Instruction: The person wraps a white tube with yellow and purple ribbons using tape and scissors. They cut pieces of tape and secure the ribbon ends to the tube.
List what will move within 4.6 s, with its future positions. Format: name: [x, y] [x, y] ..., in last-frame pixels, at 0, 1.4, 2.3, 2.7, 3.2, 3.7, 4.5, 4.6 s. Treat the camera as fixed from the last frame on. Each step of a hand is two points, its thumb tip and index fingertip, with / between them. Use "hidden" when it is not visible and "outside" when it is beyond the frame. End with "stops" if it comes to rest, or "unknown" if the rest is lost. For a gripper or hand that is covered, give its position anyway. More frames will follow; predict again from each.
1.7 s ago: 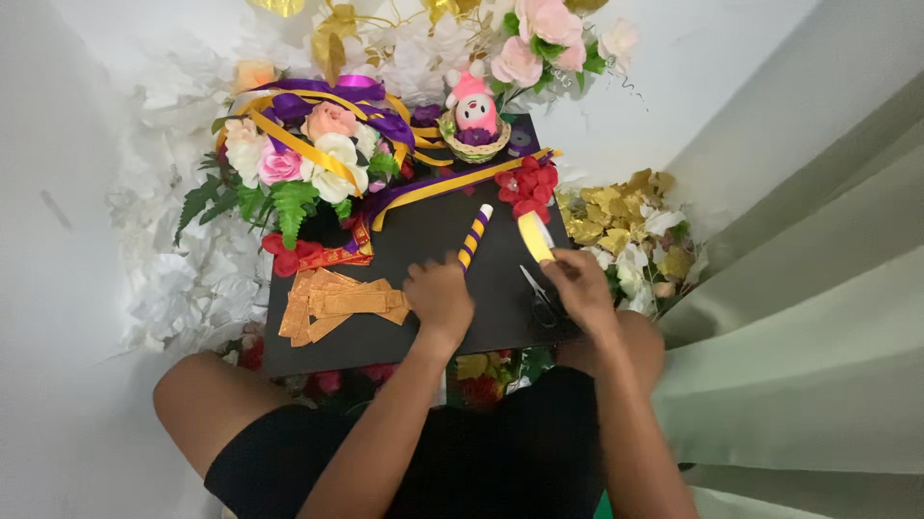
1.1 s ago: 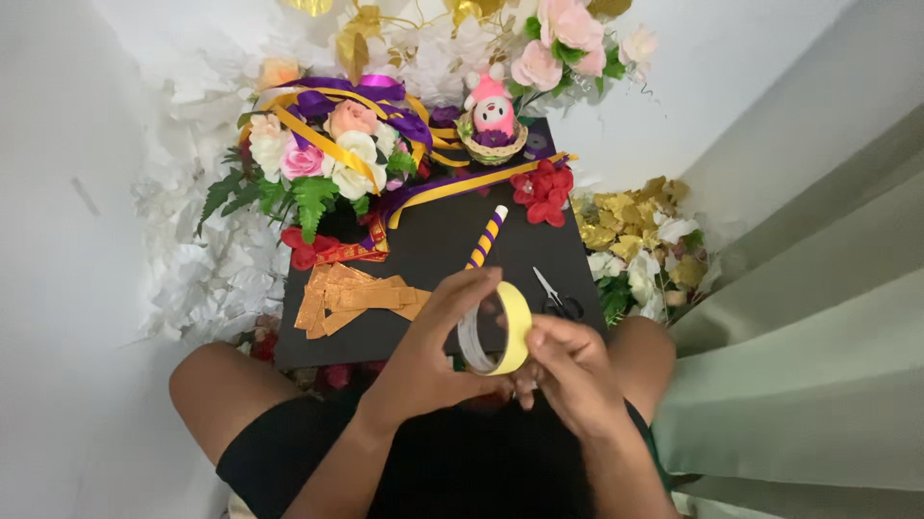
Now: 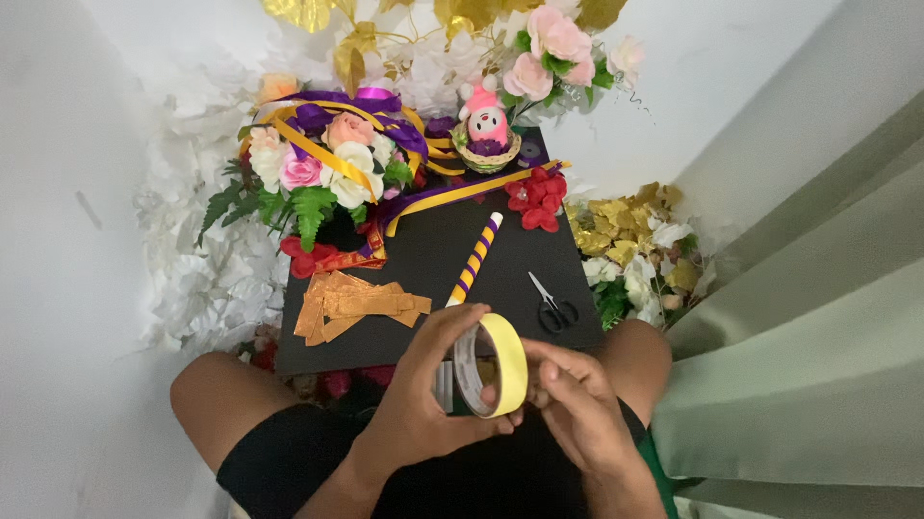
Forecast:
yellow tape roll: [489, 366] [474, 361] [475, 361] [480, 367] [478, 376] [479, 380] [478, 382] [470, 380]
left hand: [511, 423]/[483, 314] [508, 399]/[482, 313] [501, 408]/[481, 313] [505, 417]/[481, 313] [503, 428]/[466, 304] [505, 433]/[478, 330] [496, 437]/[495, 336] [487, 435]/[486, 335]
right hand: [546, 372]/[506, 350] [503, 344]/[509, 351] [504, 323]/[487, 311] [496, 330]/[501, 334] [489, 337]/[495, 343] [487, 327]/[491, 333] [505, 287]/[504, 296] [527, 275]/[532, 282]

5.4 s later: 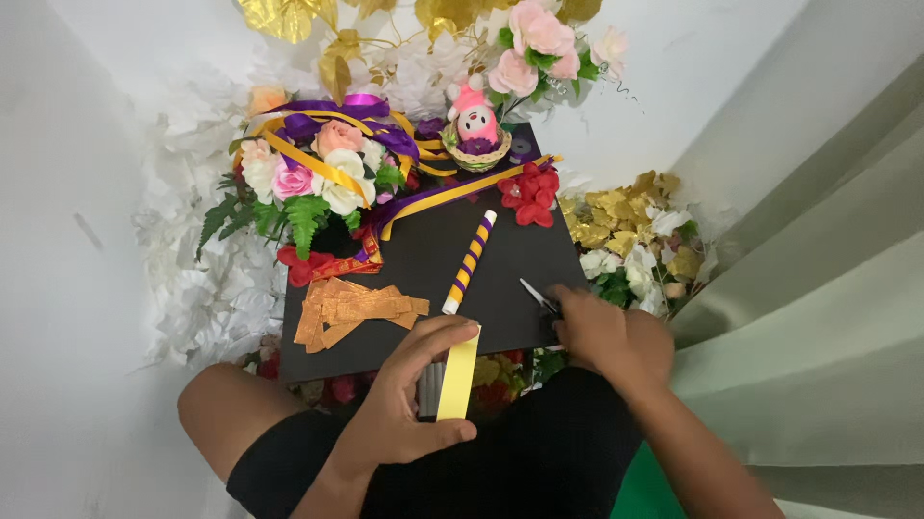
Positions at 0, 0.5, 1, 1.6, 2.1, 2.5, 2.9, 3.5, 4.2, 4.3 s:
yellow tape roll: [456, 381] [454, 381] [460, 391] [459, 394] [457, 398] [456, 392] [471, 361] [555, 273] [547, 273] [547, 273]
black-handled scissors: [546, 301] [561, 338] [535, 365] [534, 368] [530, 371] [545, 380] [530, 352] [537, 286] [497, 313] [496, 314]
left hand: [476, 424]/[478, 332] [475, 431]/[479, 333] [482, 441]/[487, 340] [481, 441]/[489, 344] [474, 446]/[489, 347] [469, 444]/[471, 325] [491, 437]/[446, 310] [451, 328]/[445, 296] [454, 338]/[456, 346] [452, 337]/[454, 348]
right hand: [557, 325]/[548, 294] [561, 364]/[541, 336] [541, 394]/[521, 365] [543, 385]/[515, 367] [542, 384]/[510, 368] [546, 417]/[515, 359] [484, 368]/[509, 348] [523, 300]/[536, 268] [466, 328]/[473, 304] [466, 328]/[471, 305]

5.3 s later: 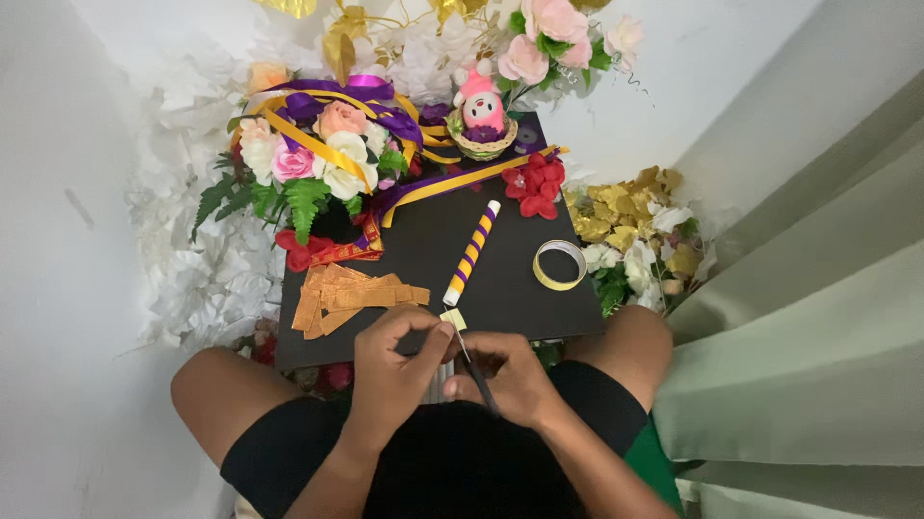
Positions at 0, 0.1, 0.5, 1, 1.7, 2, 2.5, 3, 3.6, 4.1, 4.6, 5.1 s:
black-handled scissors: [474, 369] [474, 371] [470, 369] [473, 375] [502, 391] [511, 367] [554, 254] [553, 266] stops
small yellow tape piece: [448, 319] [448, 319] [446, 318] [418, 307] [476, 318] [445, 288] [437, 280] [439, 289] [435, 289] [439, 305] [464, 336] [493, 341]
small yellow tape piece: hidden hidden hidden [455, 331] [463, 369] [452, 325] [459, 301] [460, 308] [502, 334] stops
left hand: [448, 325]/[448, 339] [447, 328]/[449, 335] [445, 326]/[445, 335] [421, 321]/[421, 323] [459, 358]/[479, 332] [447, 321]/[450, 295] [439, 323]/[443, 291] [433, 335]/[444, 297] [440, 320]/[442, 299] [446, 319]/[440, 314] [462, 341]/[461, 348] [425, 323]/[427, 325]
right hand: [442, 386]/[441, 368] [440, 389]/[441, 370] [437, 387]/[447, 373] [442, 405]/[448, 359] [485, 435]/[511, 397] [488, 397]/[493, 364] [559, 272]/[570, 269] [486, 285]/[473, 282] [506, 322]/[502, 328] [511, 331]/[522, 315] [466, 333]/[459, 326] [498, 335]/[495, 336]

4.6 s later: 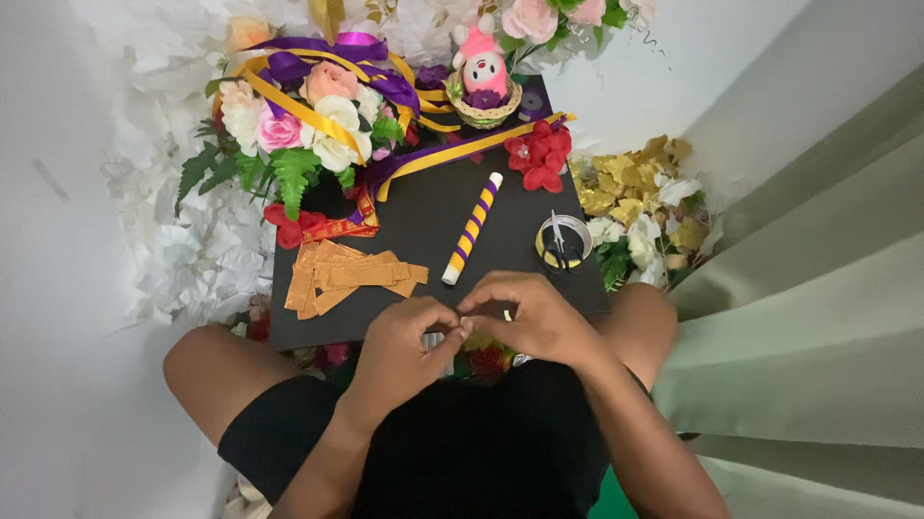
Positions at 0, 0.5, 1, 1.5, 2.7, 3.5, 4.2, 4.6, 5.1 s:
small yellow tape piece: [463, 320] [493, 321] [491, 319] [490, 322] [477, 318] [472, 319] [469, 320] [468, 314] [468, 306]
short orange-gold ribbon strip: hidden hidden hidden hidden [446, 336] [461, 330] [463, 331] [472, 337] [461, 313]
left hand: [462, 326]/[460, 333] [423, 306]/[424, 308] [351, 265]/[357, 258] [379, 269]/[379, 266] [441, 314]/[460, 313] [469, 318]/[470, 332] [473, 339]/[472, 305] [467, 325]/[469, 295] [459, 312]/[442, 267]
right hand: [466, 319]/[458, 311] [499, 316]/[495, 317] [486, 304]/[496, 290] [524, 296]/[526, 300] [483, 313]/[484, 314] [481, 319]/[479, 320] [479, 307]/[480, 313] [477, 313]/[479, 313] [521, 299]/[505, 296]

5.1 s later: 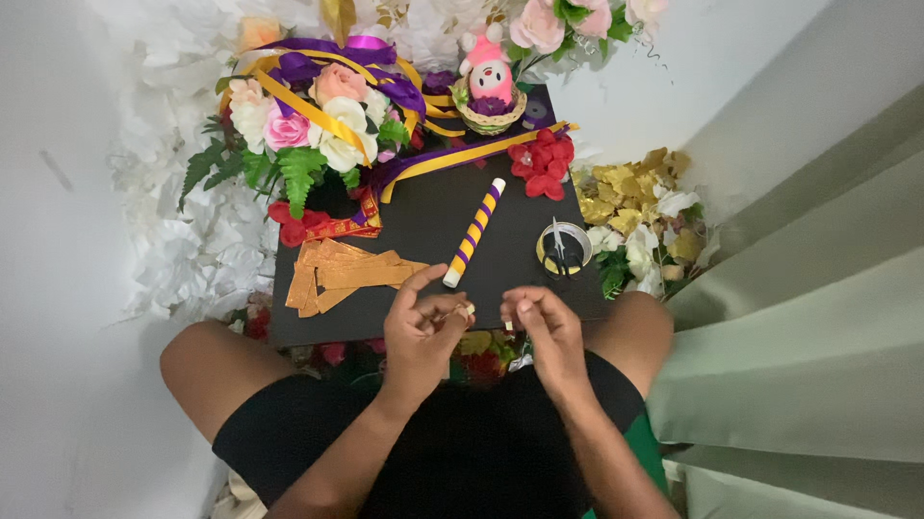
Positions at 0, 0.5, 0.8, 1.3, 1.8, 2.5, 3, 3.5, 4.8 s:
white tube with yellow and purple stripes: [474, 234] [474, 234] [475, 229] [477, 222] [449, 322] [455, 400] [466, 404] stops
small yellow tape piece: [469, 308] [485, 300] [571, 280] [597, 291] [581, 278] [494, 329] [493, 344] [481, 342] [466, 340]
short orange-gold ribbon strip: [463, 314] [483, 309] [547, 295] [574, 298] [571, 297] [506, 339] [507, 351] [492, 351] [484, 349]
left hand: [461, 314]/[446, 269] [475, 308]/[473, 279] [429, 284]/[471, 264] [480, 219]/[494, 207] [447, 274]/[465, 231] [485, 369]/[468, 318] [477, 362]/[487, 317] [490, 363]/[478, 323] [473, 344]/[462, 338]
right hand: [523, 302]/[507, 299] [482, 318]/[491, 299] [566, 294]/[572, 285] [597, 306]/[602, 303] [581, 291]/[574, 288] [506, 326]/[502, 319] [503, 338]/[503, 333] [491, 340]/[490, 333] [476, 337]/[478, 334]

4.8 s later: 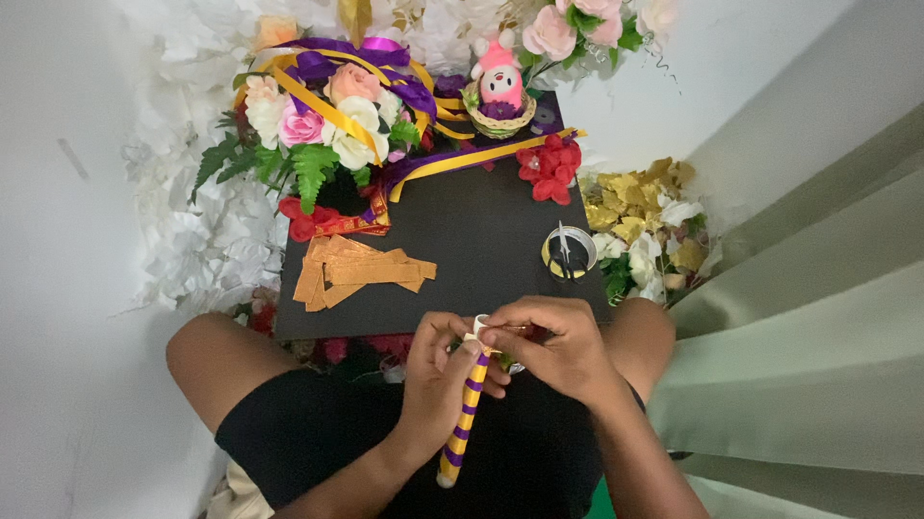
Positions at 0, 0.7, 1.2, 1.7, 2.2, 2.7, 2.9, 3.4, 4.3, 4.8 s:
short orange-gold ribbon strip: [491, 347] [493, 347] [493, 355] [488, 346] [480, 336] [482, 338] [484, 340] [476, 337] [465, 338] [467, 342]
left hand: [479, 342]/[469, 335] [476, 332]/[471, 339] [473, 329]/[474, 332] [475, 342]/[478, 333] [490, 356]/[478, 329] [473, 345]/[476, 329] [471, 347]/[467, 326] [483, 354]/[472, 323] [469, 354]/[462, 326] [468, 362]/[467, 327]

